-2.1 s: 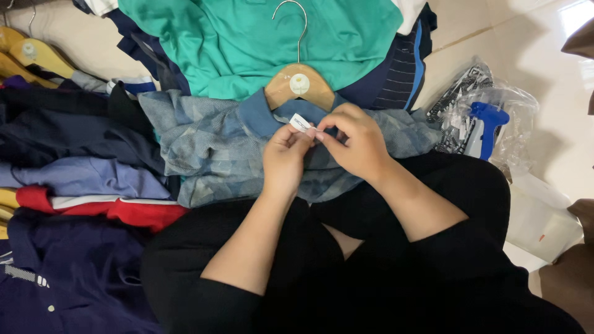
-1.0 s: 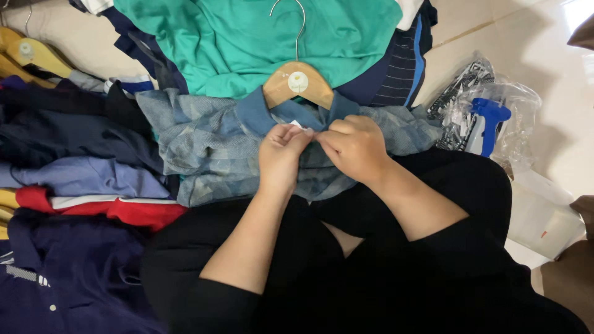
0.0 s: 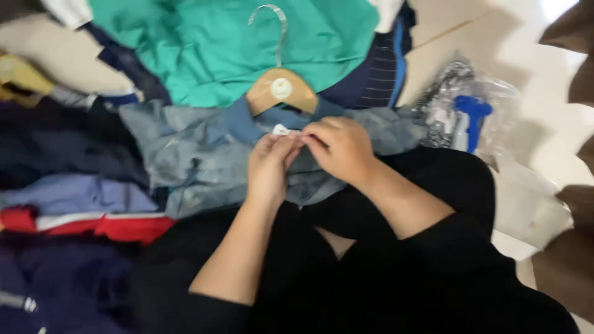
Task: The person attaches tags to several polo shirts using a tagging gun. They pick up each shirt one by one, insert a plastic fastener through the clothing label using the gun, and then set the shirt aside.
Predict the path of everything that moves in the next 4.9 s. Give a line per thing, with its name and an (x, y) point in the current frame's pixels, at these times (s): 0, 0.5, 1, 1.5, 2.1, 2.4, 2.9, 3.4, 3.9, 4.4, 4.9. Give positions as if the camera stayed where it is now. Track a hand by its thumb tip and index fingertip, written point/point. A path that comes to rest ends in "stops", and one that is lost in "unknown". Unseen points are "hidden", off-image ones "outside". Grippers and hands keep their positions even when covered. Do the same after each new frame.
blue-gray patterned polo shirt on hanger: (237, 162) (251, 156) (249, 156) (301, 159) (310, 156) (311, 155) (308, 157) (241, 160) stops
blue tagging gun: (471, 117) (471, 117) (471, 117) (471, 117) (471, 117) (471, 117) (471, 117) (471, 117) (471, 117) (466, 117) (518, 90)
black-and-white striped hang tag: hidden hidden hidden hidden hidden hidden (487, 125) (329, 134) (293, 145) stops
left hand: (295, 140)/(292, 139) (289, 141)/(290, 140) (285, 142)/(286, 145) (281, 129)/(288, 126) (287, 126)/(288, 119) (290, 128)/(288, 114) (289, 130)/(287, 114) (259, 127)/(290, 126) (293, 138)/(293, 130) stops
right hand: (306, 142)/(306, 140) (314, 138)/(316, 136) (305, 144)/(304, 143) (369, 99)/(365, 92) (487, 127)/(476, 120) (468, 127)/(487, 107) (503, 127)/(499, 128) (354, 117)/(355, 103) (335, 101)/(342, 90) (453, 139)/(479, 138) (479, 133)/(499, 114)

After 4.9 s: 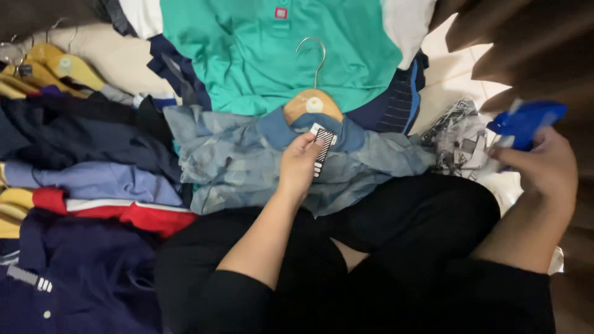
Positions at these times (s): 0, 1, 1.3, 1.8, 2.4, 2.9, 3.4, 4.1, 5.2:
blue-gray patterned polo shirt on hanger: (274, 162) (269, 163) (268, 163) (272, 165) (273, 164) (271, 164) (272, 164) (272, 166) (319, 170)
blue tagging gun: (524, 125) (370, 147) (369, 147) (365, 147) (364, 143) (368, 144) (364, 145) (527, 117) (477, 142)
black-and-white striped hang tag: (321, 152) (319, 148) (320, 148) (321, 145) (328, 156) (333, 155) (334, 160) (337, 144) (327, 167)
left hand: (323, 146)/(325, 139) (319, 142)/(319, 135) (320, 144)/(318, 131) (320, 146)/(320, 134) (317, 149)/(324, 133) (325, 145)/(324, 140) (324, 143)/(323, 140) (310, 141)/(316, 140) (314, 176)/(311, 176)
right hand: (490, 158)/(507, 144) (356, 161)/(361, 160) (358, 162)/(364, 163) (354, 162)/(363, 163) (351, 160)/(349, 156) (376, 156)/(358, 147) (374, 148)/(356, 145) (513, 126)/(524, 142) (395, 151)/(415, 141)

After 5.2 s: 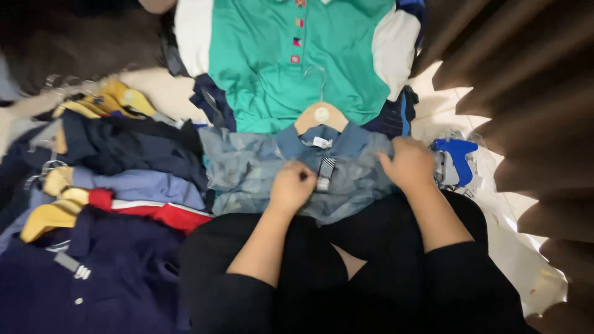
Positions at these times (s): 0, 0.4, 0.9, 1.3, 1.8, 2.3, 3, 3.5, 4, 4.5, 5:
blue-gray patterned polo shirt on hanger: (320, 181) (338, 148) (359, 104) (111, 190) (122, 309) (102, 272) stops
green polo shirt on yellow hanger: (295, 60) (295, 60) (295, 60) (295, 60) (295, 60) (238, 87) (196, 132) (336, 298) (326, 168) (316, 140) (319, 153)
black-and-white striped hang tag: (326, 173) (339, 138) (346, 38) outside (31, 263) (54, 263) stops
left hand: (315, 181)/(313, 182) (287, 175)/(226, 162) (243, 187)/(241, 170) outside outside (231, 174)/(223, 160) (257, 147)/(244, 138) (278, 181)/(279, 178) (314, 159)/(307, 151) (314, 150)/(312, 150) (321, 175)/(314, 169)
right hand: (380, 160)/(397, 152) (450, 172)/(481, 172) (476, 138)/(491, 143) (206, 209)/(208, 158) (137, 239)/(130, 224) (302, 108)/(308, 102) (341, 234)/(325, 240) (362, 181)/(362, 179) (329, 161)/(330, 140) (320, 167)/(327, 163) (322, 170)/(329, 163)

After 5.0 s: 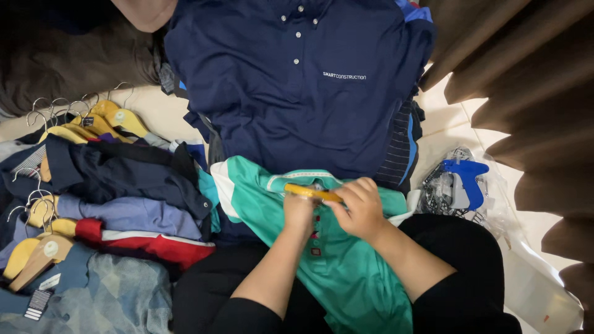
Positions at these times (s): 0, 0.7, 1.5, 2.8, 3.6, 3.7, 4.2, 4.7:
green polo shirt on yellow hanger: (329, 241) (332, 232) (337, 227) (343, 223) (343, 222) (350, 221) (457, 198) (504, 183)
left hand: (324, 202)/(316, 194) (321, 184)/(320, 186) (333, 186)/(335, 186) (322, 180)/(324, 181) (322, 180)/(323, 188) (326, 182)/(326, 185) (322, 183)/(323, 179) (324, 183)/(324, 178)
right hand: (326, 207)/(333, 199) (343, 174)/(351, 170) (334, 183)/(338, 177) (330, 197)/(333, 191) (331, 187)/(336, 191) (335, 187)/(335, 185) (532, 180)/(532, 179) (478, 208)/(466, 211)

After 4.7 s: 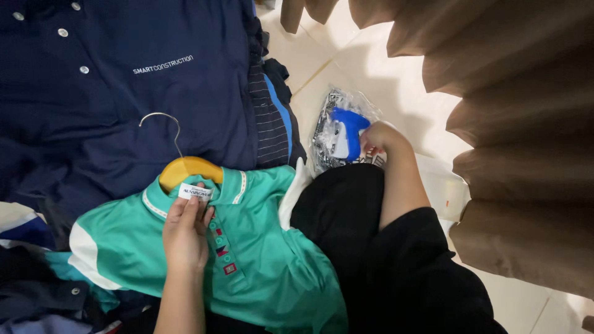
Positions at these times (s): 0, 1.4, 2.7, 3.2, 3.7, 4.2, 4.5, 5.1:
green polo shirt on yellow hanger: (237, 255) (231, 259) (230, 261) (230, 262) (230, 262) (239, 260) (230, 266) (233, 262)
black-and-white striped hang tag: hidden hidden hidden (352, 119) (356, 117) (231, 213) (211, 216) (209, 216)
left hand: (195, 204)/(196, 196) (197, 203)/(196, 194) (197, 202)/(196, 194) (197, 202)/(196, 193) (195, 201)/(196, 193) (189, 201)/(198, 197) (191, 196)/(200, 200) (208, 204)/(209, 204)
right hand: (367, 143)/(359, 149) (337, 130)/(337, 124) (347, 122)/(350, 117) (373, 120)/(371, 110) (378, 112)/(384, 114) (235, 200)/(236, 182) (220, 202)/(223, 195) (375, 128)/(393, 134)

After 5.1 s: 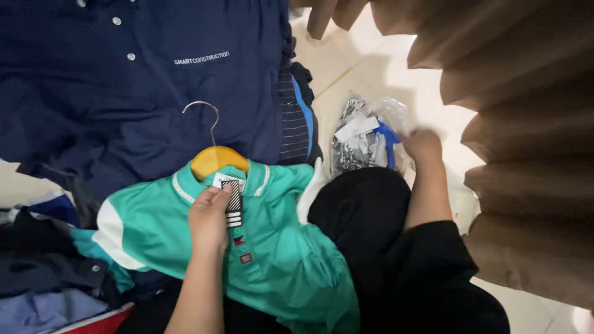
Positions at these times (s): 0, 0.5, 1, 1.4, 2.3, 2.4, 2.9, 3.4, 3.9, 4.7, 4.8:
green polo shirt on yellow hanger: (252, 249) (255, 252) (253, 252) (247, 247) (242, 247) (241, 247) (246, 246) (246, 247) (249, 246) (256, 250) (259, 250)
blue tagging gun: (387, 142) (398, 135) (278, 189) (269, 183) (258, 187) (257, 187) (264, 182) (261, 184) (347, 128) (370, 143) (370, 143)
black-and-white striped hang tag: (232, 203) (233, 204) (229, 205) (228, 204) (231, 201) (233, 206) (246, 202) (249, 205) (239, 193) (234, 200) (227, 205)
left hand: (233, 191)/(233, 191) (232, 192)/(233, 192) (228, 195)/(228, 198) (227, 192)/(228, 191) (229, 196)/(223, 181) (235, 193)/(229, 180) (230, 193)/(229, 185) (231, 195)/(229, 189) (220, 192)/(227, 192) (233, 198)/(223, 185) (221, 209)/(211, 195)
right hand: (394, 133)/(409, 140) (385, 156)/(410, 152) (269, 207)/(282, 192) (273, 199)/(283, 194) (267, 202)/(276, 188) (265, 203)/(276, 191) (270, 195)/(274, 191) (271, 176)/(269, 187) (360, 143)/(342, 126) (285, 203)/(289, 182) (287, 197)/(288, 176)

